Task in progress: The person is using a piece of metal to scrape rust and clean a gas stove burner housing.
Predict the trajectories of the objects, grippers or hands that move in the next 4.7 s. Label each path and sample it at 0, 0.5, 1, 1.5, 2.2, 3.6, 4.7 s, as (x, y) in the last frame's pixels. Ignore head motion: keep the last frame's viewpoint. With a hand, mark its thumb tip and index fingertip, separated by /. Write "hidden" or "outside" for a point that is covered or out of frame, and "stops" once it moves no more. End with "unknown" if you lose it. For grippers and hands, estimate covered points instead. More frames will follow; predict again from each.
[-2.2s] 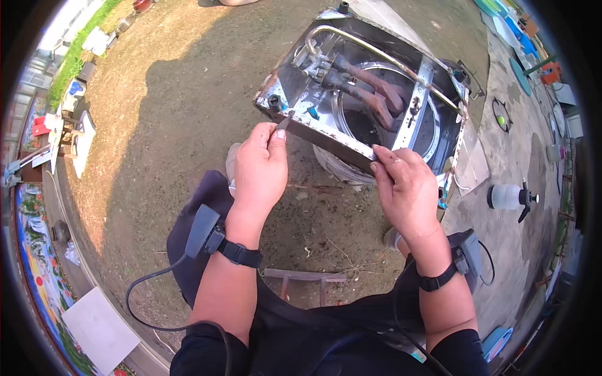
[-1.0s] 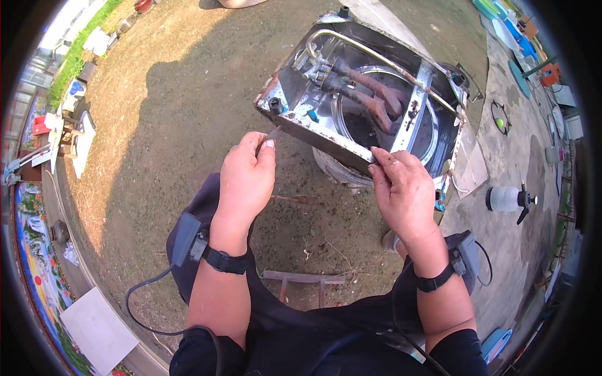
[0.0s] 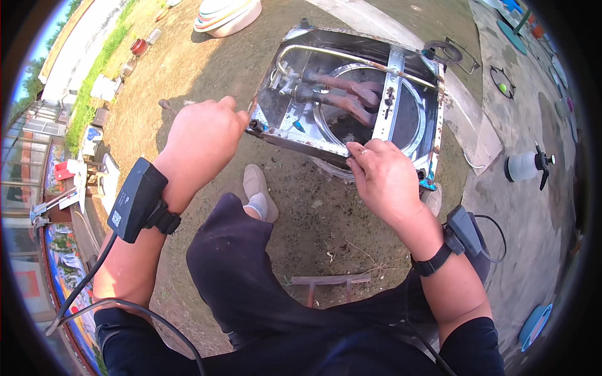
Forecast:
rusty metal scraper with thin rod: (169, 108) (181, 85) (164, 99) (171, 113) (213, 129) (290, 197) (293, 204)
left hand: (225, 130)/(228, 128) (236, 134)/(232, 134) (223, 128)/(229, 120) (223, 139)/(236, 124) (211, 135)/(213, 128) (335, 242)/(335, 226) (285, 211)/(292, 214)
right hand: (355, 162)/(353, 151) (354, 162)/(353, 153) (351, 162)/(349, 151) (352, 160)/(349, 151) (348, 161)/(347, 148) (300, 217)/(295, 212) (330, 237)/(334, 221)

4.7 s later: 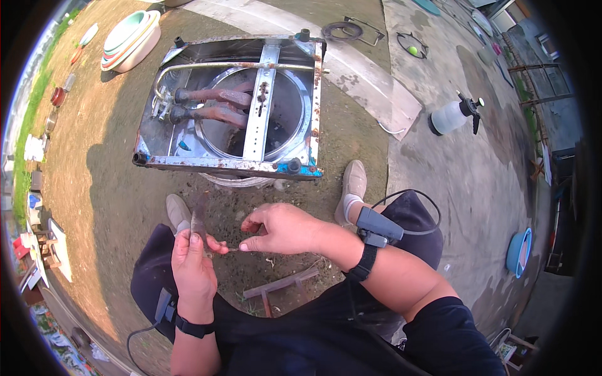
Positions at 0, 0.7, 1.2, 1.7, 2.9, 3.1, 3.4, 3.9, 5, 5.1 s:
rusty metal gas stove: (233, 108) (233, 108) (233, 108) (232, 112) (213, 136) (216, 135) (218, 133) (205, 141) (320, 79) (324, 79)
rusty metal scraper with thin rod: (198, 224) (190, 230) (135, 176) (153, 174) (92, 161) (94, 159) (97, 153) (88, 152) (114, 142) (120, 141)
left hand: (192, 232)/(201, 233) (186, 238)/(195, 236) (143, 180)/(149, 174) (142, 157)/(150, 152) (97, 169)/(104, 159) (98, 167)/(109, 159) (96, 165)/(114, 161) (88, 161)/(104, 159) (110, 154)/(132, 149) (117, 153)/(138, 149)
right hand: (245, 246)/(248, 229) (288, 203)/(284, 197) (337, 103)/(349, 96) (316, 107)/(322, 108) (373, 89)/(350, 104) (376, 94)/(356, 101) (380, 90)/(361, 93) (382, 73)/(348, 116) (433, 45)/(399, 35) (440, 49)/(404, 36)

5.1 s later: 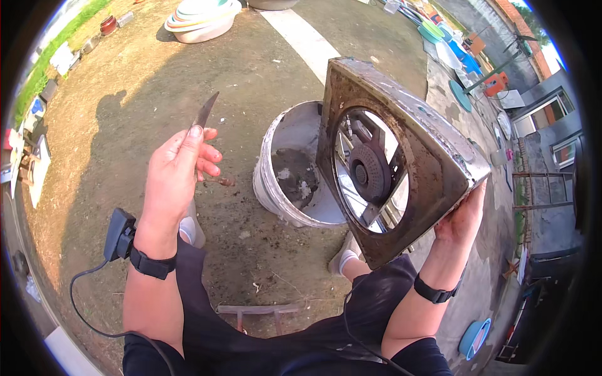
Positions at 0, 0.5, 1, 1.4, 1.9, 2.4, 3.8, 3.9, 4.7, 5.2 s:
rusty metal gas stove: (390, 155) (392, 147) (375, 166) (352, 168) (331, 168) (319, 166) (313, 164) stops
rusty metal scraper with thin rod: (202, 117) (228, 149) (211, 124) (219, 149) (228, 176) (233, 181) (221, 212) (227, 215) (272, 206) (262, 201)
left hand: (196, 128)/(214, 135) (236, 156)/(241, 158) (215, 129)/(223, 131) (219, 147)/(230, 144) (233, 183)/(234, 192) (238, 186)/(241, 196) (218, 222)/(221, 206) (223, 225)/(225, 208) (262, 234)/(264, 215) (257, 226)/(257, 209)
right hand: (482, 171)/(461, 151) (506, 200)/(486, 163) (492, 251)/(479, 217) (464, 204)/(452, 185) (409, 127)/(390, 135) (401, 125)/(383, 131) (292, 245)/(308, 185) (291, 244)/(308, 184) stops

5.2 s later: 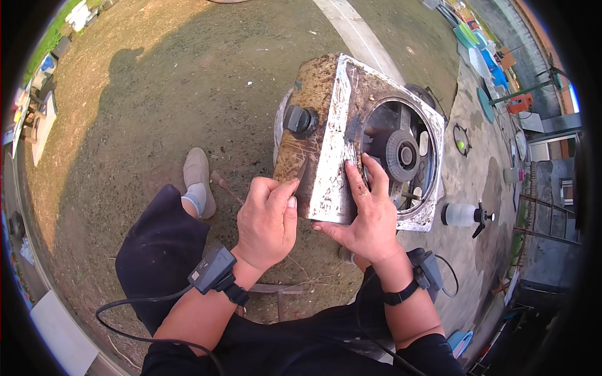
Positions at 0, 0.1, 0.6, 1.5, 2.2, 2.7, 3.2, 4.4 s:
rusty metal scraper with thin rod: (301, 175) (302, 174) (289, 165) (302, 177) (304, 180) (298, 171) (281, 163) (288, 159)
left hand: (291, 203)/(295, 183) (287, 198)/(290, 178) (289, 196)/(293, 177) (288, 201)/(289, 181) (286, 202)/(285, 181) (289, 197)/(290, 175) (283, 188)/(281, 166) (292, 188)/(292, 166)

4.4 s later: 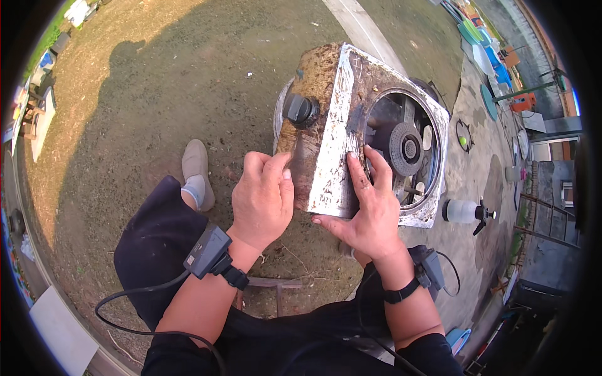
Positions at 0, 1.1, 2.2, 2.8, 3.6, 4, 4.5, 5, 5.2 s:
rusty metal scraper with thin rod: (293, 150) (304, 151) (307, 145) (311, 144) (296, 148) (289, 148) (299, 162) (307, 173) (311, 173)
left hand: (295, 181)/(297, 158) (292, 177)/(296, 156) (298, 172)/(304, 153) (296, 169)/(301, 150) (290, 176)/(295, 157) (281, 173)/(284, 155) (286, 191)/(290, 169) (285, 195)/(290, 176) (295, 201)/(302, 181)

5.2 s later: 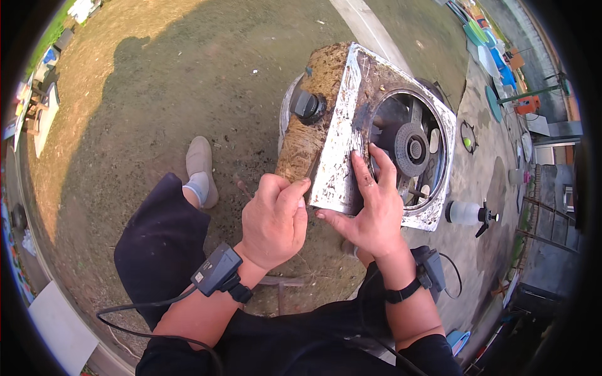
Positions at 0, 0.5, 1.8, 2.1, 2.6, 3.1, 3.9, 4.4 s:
rusty metal scraper with thin rod: (312, 172) (308, 177) (304, 178) (308, 182) (269, 171) (274, 176) (272, 181) (271, 187)
left hand: (296, 200)/(304, 180) (295, 206)/(300, 185) (290, 206)/(295, 183) (293, 209)/(298, 187) (259, 176)/(263, 171) (263, 179)/(267, 182) (265, 187)/(268, 192) (266, 195)/(269, 202)

